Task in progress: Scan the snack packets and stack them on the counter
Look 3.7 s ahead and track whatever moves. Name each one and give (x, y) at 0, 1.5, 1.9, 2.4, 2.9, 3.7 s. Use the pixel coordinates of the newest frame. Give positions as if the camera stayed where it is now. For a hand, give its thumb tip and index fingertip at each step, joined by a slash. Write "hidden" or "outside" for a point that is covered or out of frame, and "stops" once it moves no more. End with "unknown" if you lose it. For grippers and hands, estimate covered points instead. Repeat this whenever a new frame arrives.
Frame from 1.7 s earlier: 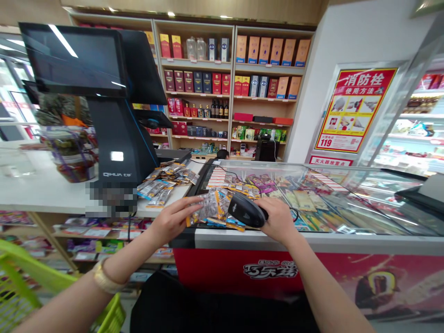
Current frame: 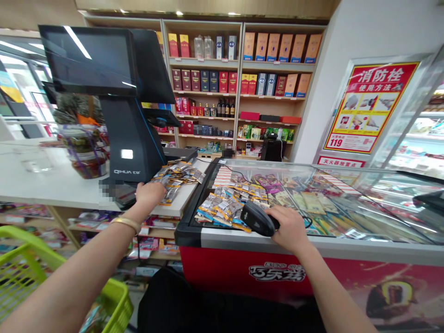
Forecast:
black handheld barcode scanner: (258, 218) (258, 214) (261, 217) (261, 219) (261, 217) (262, 204)
orange-edged clear snack packet: (164, 187) (212, 197) (219, 205) hidden hidden hidden
orange-edged clear snack packet: hidden hidden (169, 192) (169, 192) (186, 190) (205, 188)
left hand: (162, 189)/(161, 194) (202, 202)/(209, 199) (209, 212)/(220, 206) (174, 198)/(162, 193) (184, 197)/(183, 184) (206, 196)/(203, 185)
right hand: (272, 223)/(263, 216) (269, 220)/(262, 213) (273, 223)/(266, 215) (273, 223)/(266, 217) (274, 222)/(266, 215) (271, 211)/(266, 204)

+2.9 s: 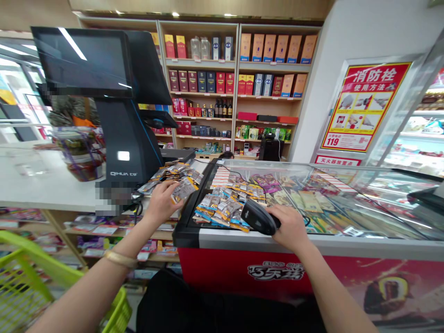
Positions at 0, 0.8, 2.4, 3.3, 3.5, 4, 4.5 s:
black handheld barcode scanner: (259, 216) (259, 203) (257, 179) (251, 181) (259, 178) (259, 179) (256, 182)
orange-edged clear snack packet: (183, 191) (202, 189) hidden hidden hidden hidden hidden
orange-edged clear snack packet: hidden hidden hidden (224, 169) (227, 180) (232, 211) (232, 211)
left hand: (181, 198)/(181, 185) (204, 196)/(201, 186) unknown
right hand: (271, 221)/(264, 215) (269, 211)/(264, 203) (263, 184)/(260, 179) (253, 186)/(253, 184) (258, 183)/(258, 179) (259, 184)/(259, 180) (258, 186)/(257, 184)

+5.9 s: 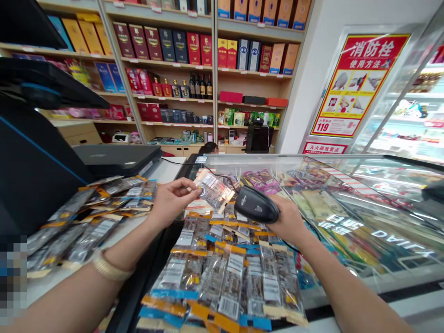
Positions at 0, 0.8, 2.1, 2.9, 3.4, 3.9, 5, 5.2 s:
black handheld barcode scanner: (256, 205) (266, 202) (265, 204) (261, 207) (249, 215) (253, 208) (269, 199) (268, 196)
cream-edged clear snack packet: (215, 190) (232, 270) (247, 277) stops
orange-edged clear snack packet: hidden hidden (146, 160) (193, 180) (207, 184) (212, 186) (202, 186) (227, 236)
left hand: (205, 193)/(195, 191) (221, 249)/(227, 243) (156, 175)/(143, 153) (176, 174)/(185, 177) (194, 183)/(204, 191) (199, 187)/(204, 194) (192, 182)/(194, 176) (221, 214)/(225, 203)
right hand: (264, 214)/(259, 209) (270, 211)/(268, 203) (269, 212)/(268, 207) (265, 214)/(264, 206) (255, 222)/(252, 212) (259, 216)/(256, 209) (269, 209)/(270, 203) (270, 208)/(271, 201)

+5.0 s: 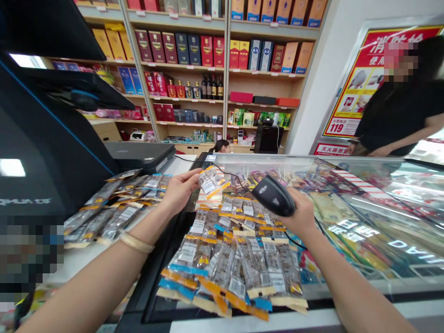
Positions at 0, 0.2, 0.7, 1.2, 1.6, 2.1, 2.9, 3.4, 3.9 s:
black handheld barcode scanner: (274, 196) (273, 194) (273, 194) (270, 192) (268, 195) (261, 206) (285, 185) (278, 189) (275, 190)
orange-edged clear snack packet: (212, 180) (234, 226) (270, 254) (267, 253) (267, 253) (267, 253) (267, 253) hidden hidden
blue-edged clear snack packet: hidden hidden hidden hidden (161, 175) (221, 189) (261, 223) (284, 257) (284, 257)
left hand: (203, 177)/(204, 172) (229, 206)/(232, 197) (254, 229)/(259, 223) (169, 181)/(153, 176) (162, 184)/(156, 171) (214, 196)/(210, 178) (245, 207)/(240, 199) (254, 220)/(253, 209) (176, 187)/(159, 186)
right hand: (275, 205)/(276, 199) (276, 204)/(277, 198) (277, 204)/(275, 195) (277, 204)/(274, 194) (274, 205)/(272, 195) (264, 217)/(264, 204) (285, 198)/(286, 190) (280, 201)/(281, 195) (277, 201)/(279, 195)

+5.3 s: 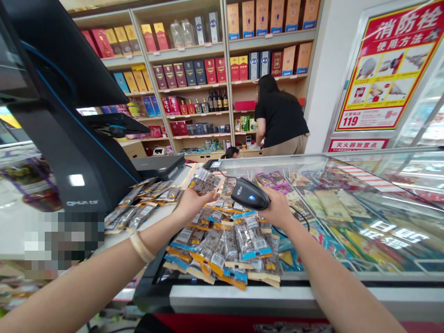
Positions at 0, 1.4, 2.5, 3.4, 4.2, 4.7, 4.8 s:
black handheld barcode scanner: (250, 194) (264, 186) (257, 192) (244, 204) (255, 195) stops
cream-edged clear snack packet: (205, 182) (234, 232) stops
cream-edged clear snack packet: hidden hidden (172, 173) (216, 190) (215, 225) stops
left hand: (220, 192)/(215, 189) (194, 191)/(198, 187) (159, 183)/(169, 179) (209, 198)/(214, 183) (210, 218)/(221, 209) (149, 192)/(141, 186) (140, 196)/(130, 193)
right hand: (257, 205)/(251, 195) (264, 196)/(267, 191) (260, 202)/(259, 195) (251, 212)/(247, 205) (258, 204)/(256, 198) stops

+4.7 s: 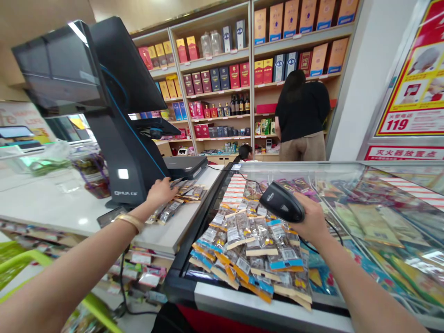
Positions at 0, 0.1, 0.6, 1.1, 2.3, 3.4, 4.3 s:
orange-edged clear snack packet: hidden hidden (162, 185) (180, 175) (220, 197) (221, 226) (221, 226)
left hand: (178, 188)/(171, 182) (170, 191)/(162, 187) (161, 190)/(158, 195) (174, 179)/(179, 179) (205, 200)/(210, 198) (212, 208)/(216, 211) (166, 175)/(165, 179)

